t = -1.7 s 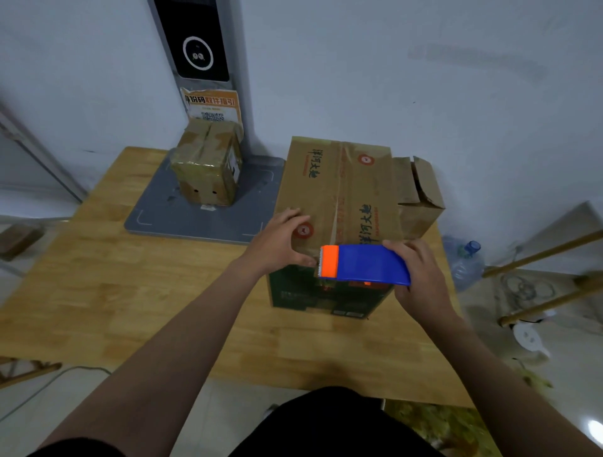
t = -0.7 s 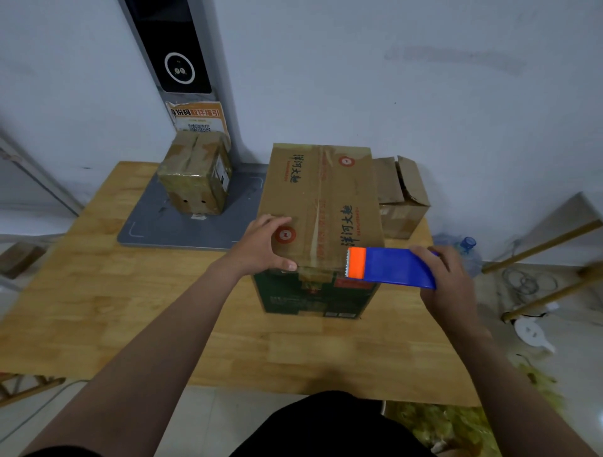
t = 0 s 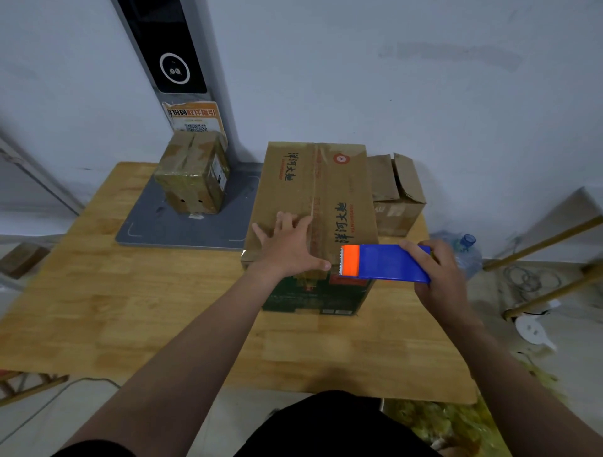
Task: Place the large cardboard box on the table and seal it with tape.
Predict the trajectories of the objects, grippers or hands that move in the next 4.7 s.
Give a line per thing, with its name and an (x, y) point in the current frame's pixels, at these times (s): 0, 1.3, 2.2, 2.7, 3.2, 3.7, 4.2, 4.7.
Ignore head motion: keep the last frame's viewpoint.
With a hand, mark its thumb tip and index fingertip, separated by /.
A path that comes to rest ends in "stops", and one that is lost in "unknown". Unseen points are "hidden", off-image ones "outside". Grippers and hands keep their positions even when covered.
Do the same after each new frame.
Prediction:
large brown and green cardboard box: (311, 224) (296, 213) stops
blue and orange tape dispenser: (384, 262) (355, 252) (381, 256) (385, 256) (401, 257) (402, 258) (435, 257) (420, 256)
left hand: (331, 265)/(310, 214) (309, 255)/(300, 199) (329, 255)/(310, 203) (339, 255)/(308, 199) (341, 254)/(322, 209) (363, 251)/(340, 213) (363, 251)/(341, 212) (367, 253)/(346, 214)
right hand: (402, 265)/(404, 239) (372, 271)/(373, 228) (409, 270)/(400, 234) (407, 271)/(402, 232) (420, 271)/(417, 234) (420, 272)/(417, 235) (455, 274)/(449, 235) (433, 261)/(422, 229)

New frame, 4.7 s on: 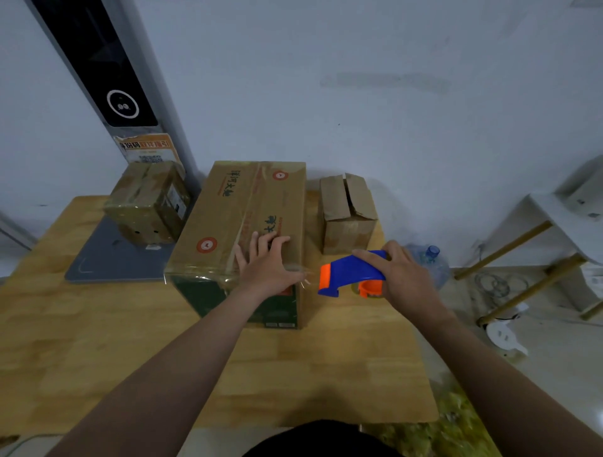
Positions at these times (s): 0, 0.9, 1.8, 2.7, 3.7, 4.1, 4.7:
blue and orange tape dispenser: (354, 273) (344, 322) (317, 344) stops
left hand: (308, 274)/(288, 236) (309, 274)/(287, 236) (264, 286)/(257, 253) (191, 301)/(191, 261) (200, 248)/(177, 231) (194, 247)/(194, 242) (229, 273)/(212, 228)
right hand: (369, 277)/(357, 247) (358, 300)/(347, 295) (337, 285)/(335, 257) (253, 292)/(262, 269) (266, 257)/(292, 240) (284, 254)/(291, 255) (246, 246)/(269, 231)

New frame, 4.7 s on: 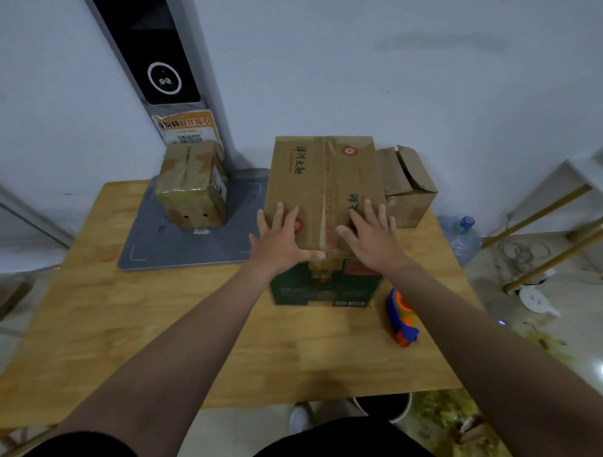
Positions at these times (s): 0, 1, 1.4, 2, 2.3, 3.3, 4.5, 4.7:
large brown and green cardboard box: (325, 217) (325, 218) (325, 217) (325, 217) (324, 216) (278, 208) (217, 189) (217, 189)
left hand: (327, 254)/(294, 208) (281, 269)/(283, 217) (320, 260)/(300, 216) (283, 233)/(268, 214) (274, 230)/(263, 224) (244, 227)/(221, 200) (200, 213)/(179, 185) (198, 210)/(179, 186)
right hand: (341, 225)/(354, 208) (321, 256)/(340, 215) (319, 254)/(338, 216) (382, 231)/(383, 219) (388, 233)/(383, 223) (321, 234)/(325, 210) (219, 208)/(241, 180) (217, 207)/(237, 178)

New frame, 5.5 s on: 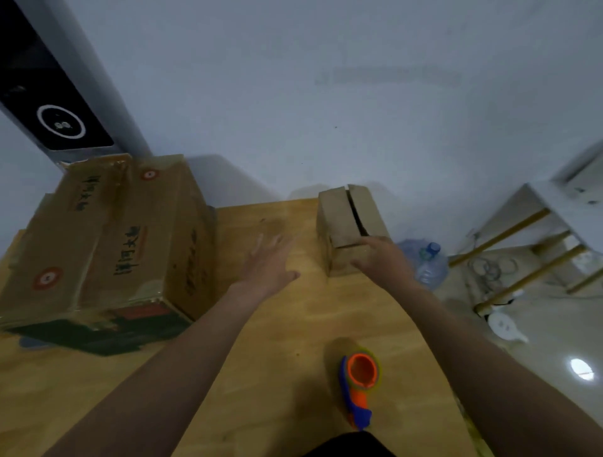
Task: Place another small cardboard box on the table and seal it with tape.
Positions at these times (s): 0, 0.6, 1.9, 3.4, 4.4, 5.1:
blue and orange tape dispenser: (358, 384) (358, 384) (358, 384) (353, 371) outside outside
small plain cardboard box: (351, 227) (344, 220) (233, 392) (231, 440) stops
left hand: (300, 270)/(297, 231) (324, 223)/(311, 206) (237, 433)/(233, 384) (295, 357)/(295, 344) outside outside
right hand: (350, 264)/(359, 242) (327, 234)/(356, 216) (251, 451)/(237, 397) (364, 353)/(354, 342) outside/(228, 443) (242, 455)/(226, 438)

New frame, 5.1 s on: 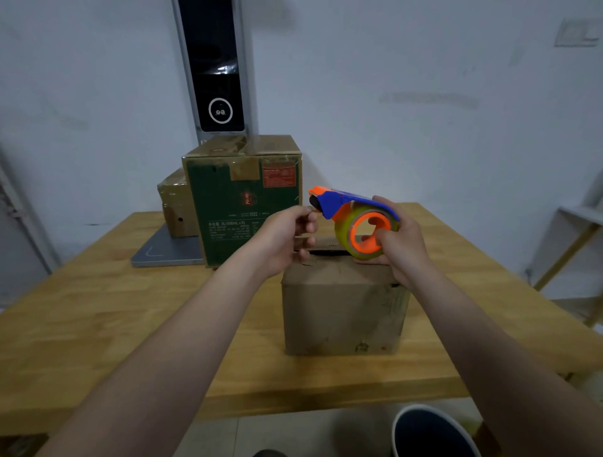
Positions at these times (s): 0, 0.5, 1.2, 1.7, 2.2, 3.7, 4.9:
blue and orange tape dispenser: (356, 221) (360, 214) (352, 232) (316, 230) (339, 220) (330, 236) (331, 235)
small plain cardboard box: (344, 299) (344, 299) (344, 299) (344, 299) (344, 299) (310, 301) (309, 302)
left hand: (309, 212)/(314, 221) (309, 209)/(308, 220) (299, 226)/(300, 240) (260, 227)/(257, 249) (223, 224)/(221, 239) (247, 265)/(252, 284) (261, 245)/(249, 270)
right hand: (377, 239)/(372, 198) (389, 221)/(383, 183) (383, 232)/(383, 211) (350, 229)/(347, 210) (374, 225)/(367, 181) (364, 232)/(353, 202) (367, 233)/(353, 202)

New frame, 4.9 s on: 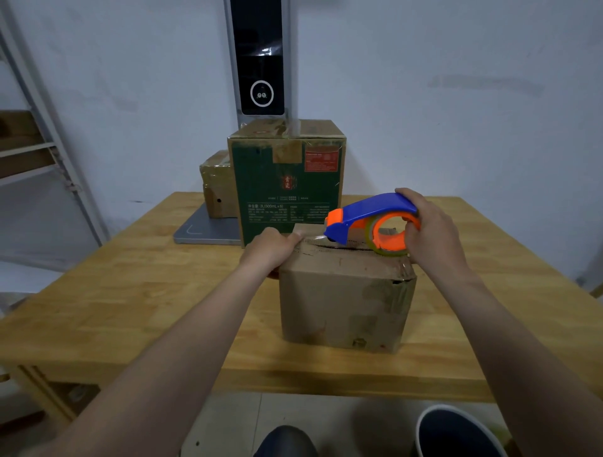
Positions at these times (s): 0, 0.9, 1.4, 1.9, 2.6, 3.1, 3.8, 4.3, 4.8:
blue and orange tape dispenser: (375, 222) (370, 228) (369, 228) (362, 229) (337, 223) (359, 219) (372, 227) (367, 227) (334, 228)
small plain cardboard box: (346, 289) (347, 289) (348, 289) (342, 289) (310, 285) (311, 287) (318, 288) (312, 285) (275, 280)
left hand: (302, 228)/(289, 252) (304, 235)/(289, 245) (301, 245)/(321, 234) (317, 256)/(317, 235) (284, 246)/(282, 230) (284, 247)/(284, 231) (302, 248)/(304, 235) (313, 247)/(321, 235) (277, 244)/(285, 234)
right hand: (414, 223)/(401, 189) (402, 224)/(390, 187) (399, 223)/(385, 188) (389, 222)/(378, 188) (374, 222)/(357, 184) (400, 215)/(381, 180) (414, 223)/(390, 188) (410, 227)/(391, 191) (373, 230)/(354, 189)

